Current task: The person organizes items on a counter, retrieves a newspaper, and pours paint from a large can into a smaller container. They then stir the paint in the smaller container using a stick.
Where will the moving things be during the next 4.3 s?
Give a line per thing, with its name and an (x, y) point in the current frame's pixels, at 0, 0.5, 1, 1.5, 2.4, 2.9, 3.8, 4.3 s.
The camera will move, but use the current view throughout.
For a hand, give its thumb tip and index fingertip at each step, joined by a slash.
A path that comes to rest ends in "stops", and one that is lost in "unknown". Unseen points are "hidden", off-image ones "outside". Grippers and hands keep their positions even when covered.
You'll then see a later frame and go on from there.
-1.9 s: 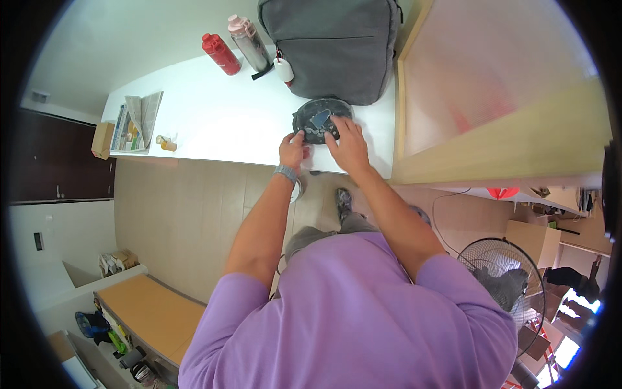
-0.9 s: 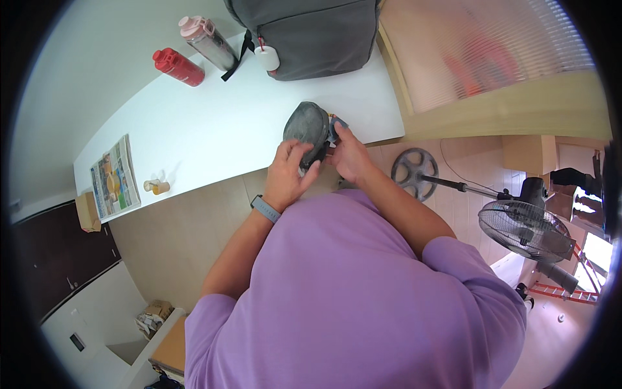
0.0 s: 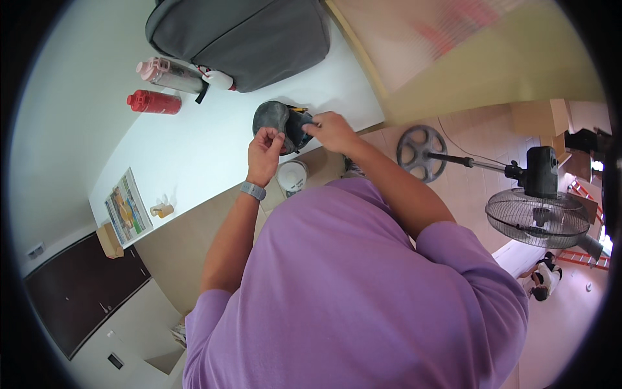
dark grey pouch: (282, 126) (284, 127) (274, 130) (277, 144) stops
left hand: (282, 133)/(280, 136) (288, 136)/(285, 137) (303, 149)/(298, 146) (257, 229)/(256, 225) (215, 329)/(216, 322) (225, 362)/(226, 357) (228, 367)/(229, 368) (227, 358)/(227, 349)
right hand: (306, 128)/(317, 131) (310, 117)/(311, 113) (329, 114)/(327, 102) (302, 181)/(297, 172) (199, 255)/(202, 245) (171, 266)/(174, 259) (170, 306)/(172, 304) (176, 317)/(177, 313)

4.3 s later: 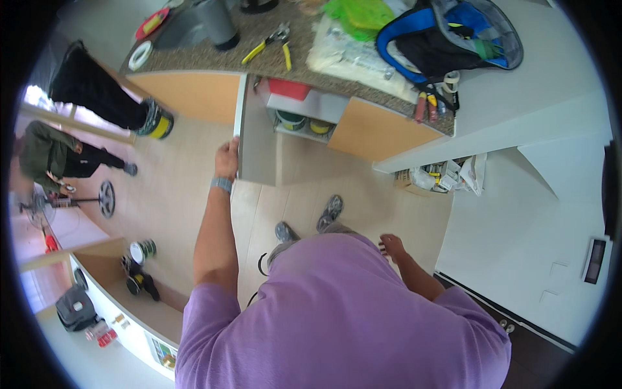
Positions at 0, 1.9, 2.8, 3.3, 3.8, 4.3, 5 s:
light wood cabinet door: (253, 131) hidden (282, 129) (282, 130) (282, 130) hidden hidden
large green and gold paint can: (320, 126) (307, 129) (344, 174) (367, 151) (217, 254) (147, 341) (143, 351)
right hand: (381, 236)/(380, 237) (317, 126)/(322, 127) (387, 173)/(395, 171) (397, 129)/(407, 127) (214, 235)/(215, 231) (134, 334)/(130, 331) (133, 354)/(129, 351)

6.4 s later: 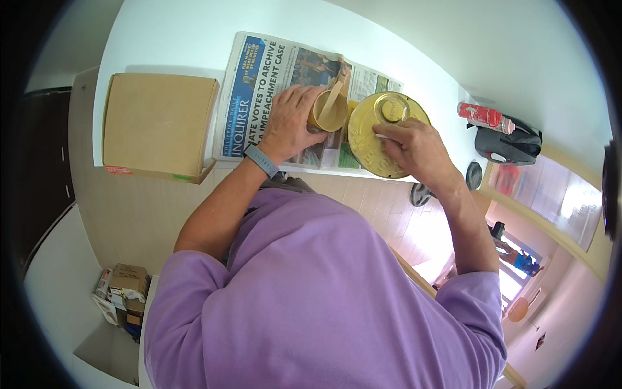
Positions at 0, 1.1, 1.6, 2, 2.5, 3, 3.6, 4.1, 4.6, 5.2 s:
large green and gold paint can: (388, 134) (368, 128) (358, 123) (355, 123) stops
small open tin: (328, 112) (314, 109) (306, 106) stops
left hand: (323, 131)/(324, 88) (315, 130)/(312, 87) (309, 126)/(302, 84) (304, 126)/(298, 86) stops
right hand: (391, 142)/(383, 130) (368, 133)/(366, 130) (355, 127)/(356, 127) (351, 129)/(348, 124) (351, 129)/(349, 126) (348, 130)/(347, 128) stops

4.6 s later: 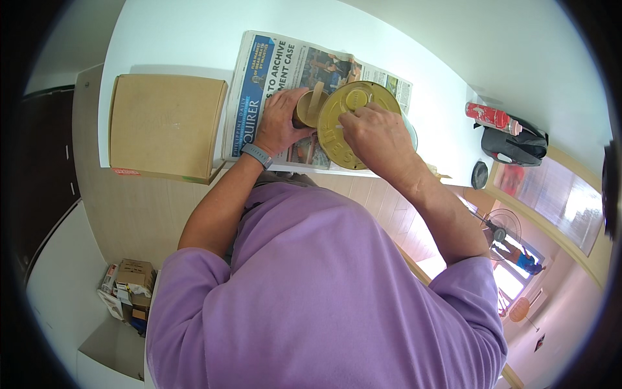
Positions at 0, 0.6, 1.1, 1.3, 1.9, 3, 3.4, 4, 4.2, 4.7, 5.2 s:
large green and gold paint can: (361, 124) (361, 125) (371, 128) (385, 133) (405, 151) (411, 127) stops
small open tin: (310, 109) (314, 110) (317, 110) (330, 111) (344, 122) (331, 118) (325, 117) (317, 127) stops
wooden stirring stick: (315, 98) (315, 98) (315, 98) (315, 98) (315, 98) (315, 98) (315, 98) (315, 98) (353, 133) (351, 159) (344, 163)
right hand: (357, 130)/(356, 128) (357, 130)/(356, 128) (367, 135)/(370, 132) (385, 140)/(385, 134) (418, 164)/(418, 154) (432, 133)/(433, 128) (433, 127)/(437, 119) (357, 166)/(362, 154) (332, 119)/(341, 108) (346, 140)/(347, 136) (327, 151)/(326, 142)

